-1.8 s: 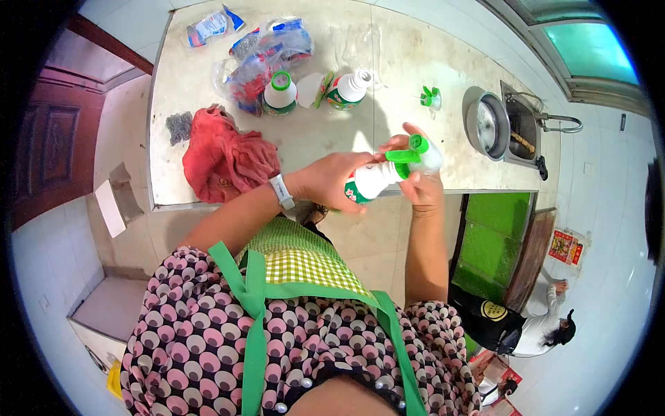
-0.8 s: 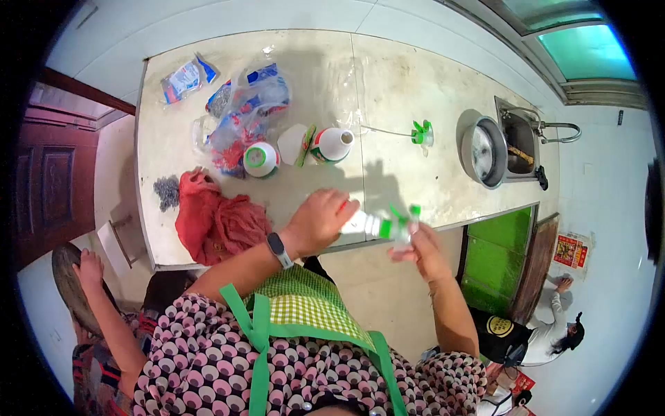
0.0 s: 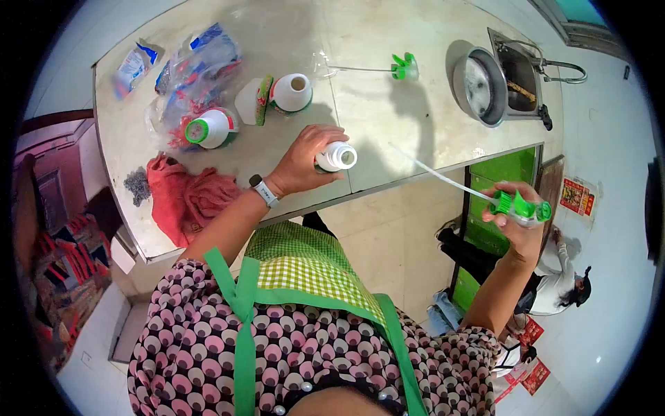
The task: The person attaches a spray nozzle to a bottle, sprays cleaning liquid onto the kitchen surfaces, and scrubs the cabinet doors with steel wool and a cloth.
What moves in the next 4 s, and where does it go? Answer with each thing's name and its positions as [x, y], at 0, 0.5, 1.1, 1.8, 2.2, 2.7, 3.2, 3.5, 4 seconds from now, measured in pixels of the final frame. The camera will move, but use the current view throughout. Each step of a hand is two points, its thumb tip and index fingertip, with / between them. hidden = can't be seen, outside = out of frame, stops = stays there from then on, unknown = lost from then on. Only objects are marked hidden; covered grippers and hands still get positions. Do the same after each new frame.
white cleaner bottle with green and red label: [332, 157] [365, 133] [374, 107] stops
green and clear spray nozzle with tube: [519, 209] [516, 226] [513, 226] [480, 228] [446, 210] [346, 160] [367, 167] [352, 185] [383, 162]
white cleaner bottle with green and red label: [292, 93] [292, 93] [292, 93] [300, 128] [313, 154] [322, 160] [326, 160] [321, 168] [332, 162]
left hand: [342, 172]/[346, 138] [375, 144]/[379, 113] [327, 139]/[288, 114] [316, 140]/[293, 110] [321, 163]/[303, 129] [323, 172]/[317, 137] [323, 166]/[318, 135] [319, 180]/[320, 143] [329, 171]/[325, 139]
right hand: [496, 217]/[500, 183] [500, 223]/[503, 204] [500, 223]/[502, 201] [460, 228]/[469, 203] [412, 221]/[421, 200] [337, 177]/[342, 150] [347, 157]/[356, 164] [347, 190]/[354, 172] [348, 163]/[358, 169]

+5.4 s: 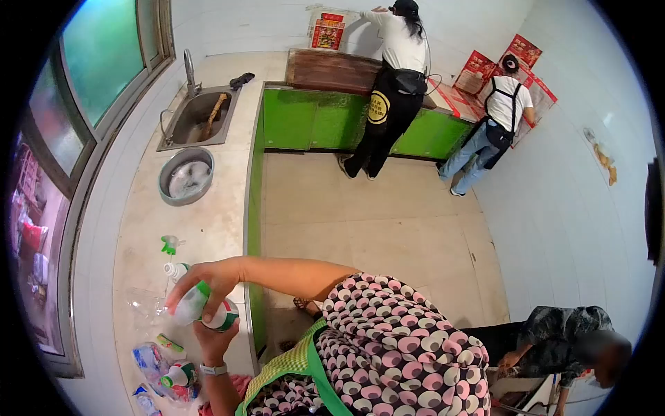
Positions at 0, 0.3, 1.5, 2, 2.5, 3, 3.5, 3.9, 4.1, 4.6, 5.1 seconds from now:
green and clear spray nozzle with tube: [191, 303] [176, 306] [167, 386] [209, 400] outside [200, 384] [185, 369] [182, 363] [184, 361] [168, 339] [173, 383]
white cleaner bottle with green and red label: [219, 314] [215, 327] [200, 382] [245, 386] [220, 410] [228, 376] [221, 366] [215, 366] [214, 366] [206, 359] [204, 392]
left hand: [236, 319]/[207, 299] [220, 311]/[194, 300] [211, 371]/[180, 384] [264, 376]/[220, 387] [227, 394]/outside [243, 369]/[202, 366] [234, 360]/[192, 353] [224, 355]/[190, 353] [224, 350]/[192, 349] [187, 364]/[186, 342] [181, 383]/[186, 367]
right hand: [208, 319]/[167, 297] [177, 319]/[166, 302] [205, 387]/[179, 386] [231, 395]/outside [224, 408]/outside [227, 390]/[215, 402] [208, 383]/[196, 385] [187, 383]/[186, 376] [186, 377]/[185, 375] [167, 362]/[173, 354] [176, 406]/[178, 393]

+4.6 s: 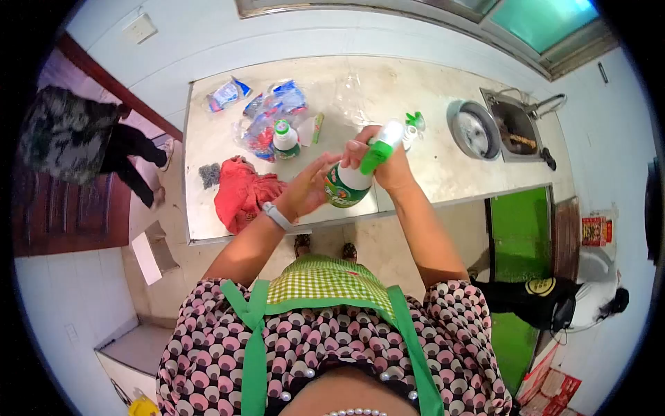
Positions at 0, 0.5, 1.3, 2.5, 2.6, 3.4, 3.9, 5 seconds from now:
green and clear spray nozzle with tube: [381, 146] [343, 155] [350, 149] [481, 170] [481, 170] [490, 235] [496, 295] [463, 277]
white cleaner bottle with green and red label: [348, 184] [310, 183] [321, 185] [439, 196] [442, 197] [442, 231] [450, 291] [455, 297]
left hand: [331, 158]/[347, 154] [306, 149]/[328, 158] [311, 154]/[334, 157] [424, 164]/[436, 171] [425, 168]/[437, 175] [433, 203]/[446, 219] [448, 262]/[455, 289] [360, 278]/[358, 278]
right hand: [349, 140]/[360, 149] [300, 150]/[318, 155] [314, 141]/[329, 150] [470, 172]/[463, 157] [470, 177]/[464, 163] [474, 226]/[473, 219] [486, 310]/[475, 288] [460, 274]/[461, 274]

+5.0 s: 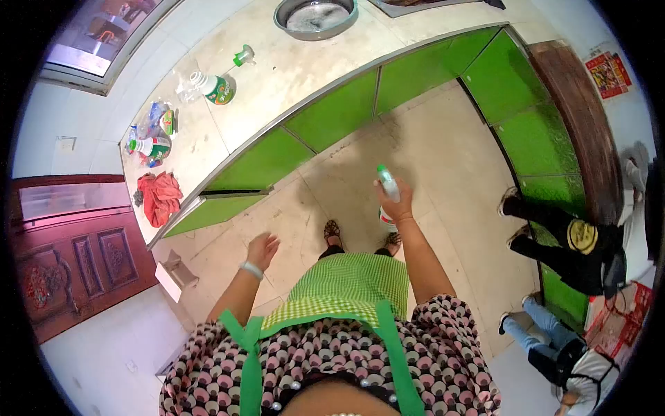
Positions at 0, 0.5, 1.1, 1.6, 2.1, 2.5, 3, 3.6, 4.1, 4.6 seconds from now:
green and clear spray nozzle with tube: [388, 183] [393, 169] [380, 175] [377, 165] [382, 159] [414, 154] [415, 171] [437, 168] [453, 144] [460, 133]
white cleaner bottle with green and red label: [387, 215] hidden hidden hidden hidden [417, 185] [442, 194] hidden hidden hidden
left hand: [267, 229]/[271, 230] [302, 279]/[305, 279] [305, 296]/[306, 296] [300, 284]/[301, 283] [302, 281]/[302, 282] [303, 278]/[303, 279] [309, 264]/[306, 263] [315, 251]/[313, 251] [319, 238]/[318, 239] [310, 224]/[310, 226]
right hand: [377, 181]/[382, 180] [385, 166]/[391, 166] [372, 175]/[377, 168] [370, 165]/[377, 161] [372, 159]/[379, 153] [407, 151]/[413, 153] [411, 170]/[419, 171] [432, 168]/[436, 167] [447, 141]/[451, 143] [455, 128]/[458, 131]

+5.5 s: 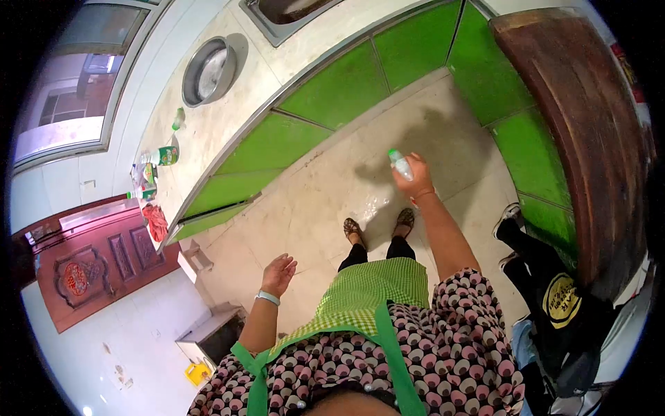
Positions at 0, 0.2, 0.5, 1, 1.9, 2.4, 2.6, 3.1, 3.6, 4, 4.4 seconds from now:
green and clear spray nozzle with tube: [400, 164] [401, 164] [401, 169] [411, 163] [459, 111] [475, 107] [467, 113] [443, 132] [451, 129] [461, 112] [458, 101]
white cleaner bottle with green and red label: hidden hidden [435, 187] [439, 177] [448, 157] [460, 150] [457, 148] [440, 171] [446, 163] [454, 149] [448, 128]
left hand: [283, 255]/[287, 252] [278, 262]/[281, 261] [281, 262]/[283, 261] [280, 259]/[284, 258] [274, 253]/[279, 252] [274, 255]/[277, 253] [276, 255]/[278, 253] [280, 253]/[282, 250] [285, 252]/[286, 250] [292, 243]/[292, 241] [298, 229]/[296, 226]
right hand: [396, 167]/[402, 162] [398, 165]/[405, 161] [396, 169]/[404, 165] [405, 161]/[411, 158] [449, 104]/[457, 111] [465, 100]/[472, 105] [462, 103]/[470, 109] [436, 127]/[444, 132] [444, 124]/[453, 127] [454, 108]/[462, 110] [451, 98]/[459, 99]

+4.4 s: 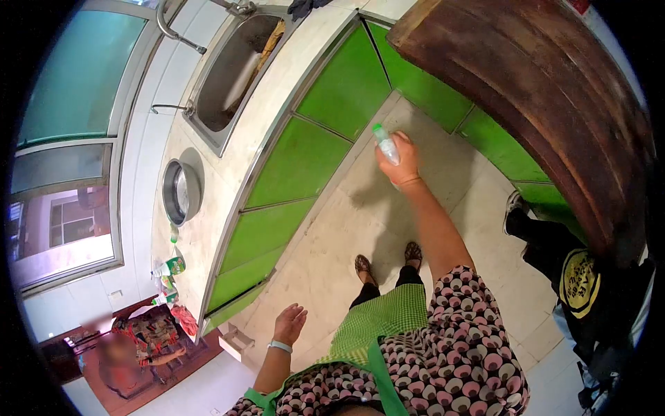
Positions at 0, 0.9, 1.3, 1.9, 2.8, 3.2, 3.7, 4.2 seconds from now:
green and clear spray nozzle with tube: [387, 144] [355, 93] [398, 111] [407, 133] [404, 147] [422, 158] [442, 170] [420, 155]
white cleaner bottle with green and red label: [390, 174] [348, 132] [380, 156] [400, 172] [399, 187] [404, 186] [419, 201] [409, 195]
left hand: [297, 306]/[296, 302] [263, 228]/[265, 223] [230, 204]/[224, 187] [257, 224]/[255, 213] [270, 241]/[269, 232] [275, 240]/[275, 231] [283, 237]/[284, 228] [284, 234]/[285, 226]
right hand: [379, 145]/[387, 141] [346, 88]/[355, 90] [386, 103]/[395, 108] [395, 129]/[405, 129] [396, 145]/[403, 148] [411, 150]/[419, 155] [432, 162]/[438, 169] [411, 151]/[417, 158]

